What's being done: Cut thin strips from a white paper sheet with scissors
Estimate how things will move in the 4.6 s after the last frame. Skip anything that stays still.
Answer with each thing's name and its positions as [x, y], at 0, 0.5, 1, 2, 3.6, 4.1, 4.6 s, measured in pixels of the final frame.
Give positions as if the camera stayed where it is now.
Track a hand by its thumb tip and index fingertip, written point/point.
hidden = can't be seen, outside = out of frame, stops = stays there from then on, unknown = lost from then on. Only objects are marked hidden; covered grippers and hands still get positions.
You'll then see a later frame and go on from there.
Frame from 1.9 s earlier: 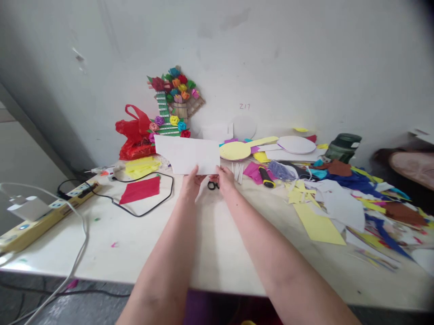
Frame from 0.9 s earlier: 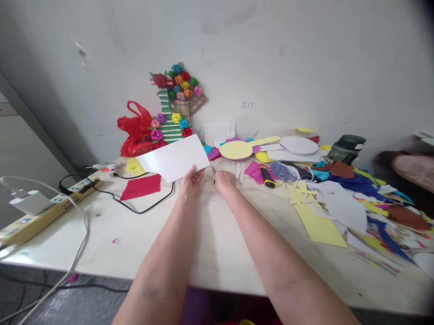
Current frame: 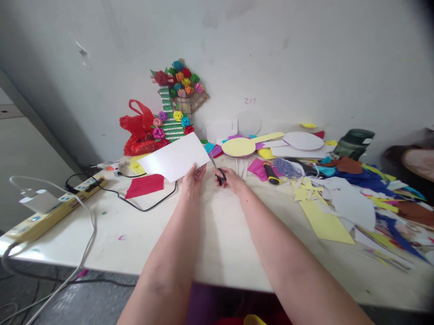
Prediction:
right hand: [214, 169]/[215, 174] [212, 171]/[214, 175] [211, 172]/[214, 175] [208, 174]/[212, 174] [205, 175]/[207, 172] unknown

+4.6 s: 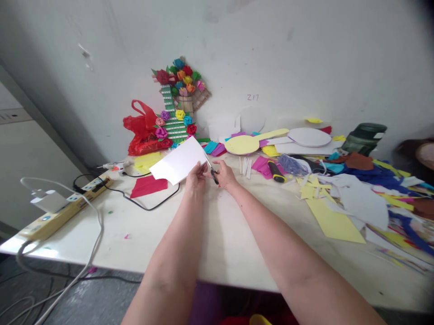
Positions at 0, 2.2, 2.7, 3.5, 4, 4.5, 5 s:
white paper sheet: [179, 162] [183, 163] [183, 162] [185, 162] stops

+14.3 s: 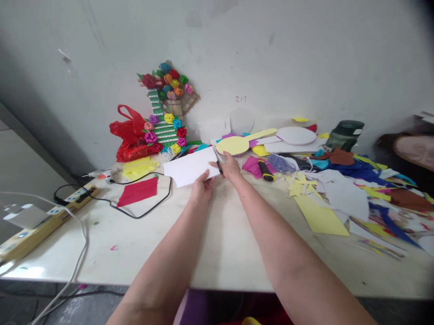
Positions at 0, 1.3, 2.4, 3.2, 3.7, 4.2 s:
white paper sheet: [192, 167] [192, 168] [192, 168] [192, 167] [192, 168] [183, 165]
left hand: [209, 172]/[205, 167] [210, 172]/[206, 168] [209, 172]/[205, 168] [211, 172]/[206, 168] [210, 172]/[206, 168] [200, 168]/[196, 165]
right hand: [213, 163]/[223, 152] [212, 162]/[223, 152] [210, 160]/[222, 152] [209, 157]/[218, 155] [210, 161]/[219, 154] [212, 161]/[216, 162]

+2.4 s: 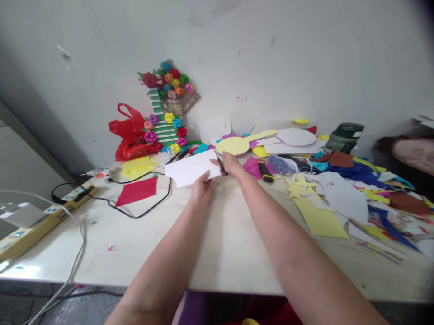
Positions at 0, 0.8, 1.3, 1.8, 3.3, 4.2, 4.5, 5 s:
white paper sheet: [193, 168] [193, 167] [192, 168] [183, 165] [173, 177] stops
black-handled scissors: [220, 162] [221, 163] [221, 162] [222, 166] [216, 179] stops
thin white paper strip: hidden hidden hidden [219, 154] [220, 171] [208, 172] stops
left hand: [209, 173]/[205, 169] [211, 173]/[206, 169] [210, 172]/[206, 168] [200, 169]/[196, 165] [212, 178]/[210, 181] [202, 166]/[203, 171] [203, 166]/[204, 167] [200, 165]/[202, 167]
right hand: [210, 161]/[222, 153] [209, 157]/[218, 156] [210, 161]/[219, 155] [212, 162]/[216, 162] [218, 169]/[214, 171] [209, 176]/[209, 178] stops

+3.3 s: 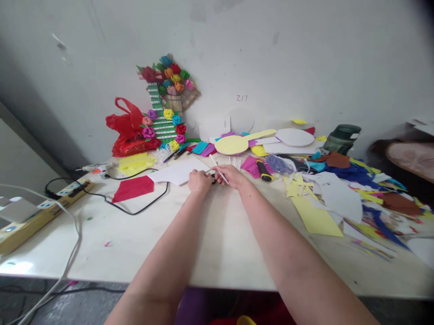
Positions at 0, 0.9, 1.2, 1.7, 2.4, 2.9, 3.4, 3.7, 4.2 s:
thin white paper strip: [218, 169] [207, 170] [209, 172] [206, 171] [204, 170] [206, 170] [201, 169] stops
left hand: [210, 176]/[209, 179] [201, 164]/[202, 168] [202, 164]/[202, 165] [199, 163]/[201, 164] [198, 162]/[199, 165] [203, 163]/[203, 166] [198, 163]/[198, 166] [195, 163]/[196, 164] [197, 163]/[199, 162]
right hand: [217, 167]/[212, 169] [207, 174]/[208, 176] [209, 173]/[209, 175] [208, 172]/[207, 175] [207, 171]/[209, 176] [208, 168]/[207, 175] [205, 174]/[209, 177] [206, 171]/[208, 176] [209, 172]/[209, 174]

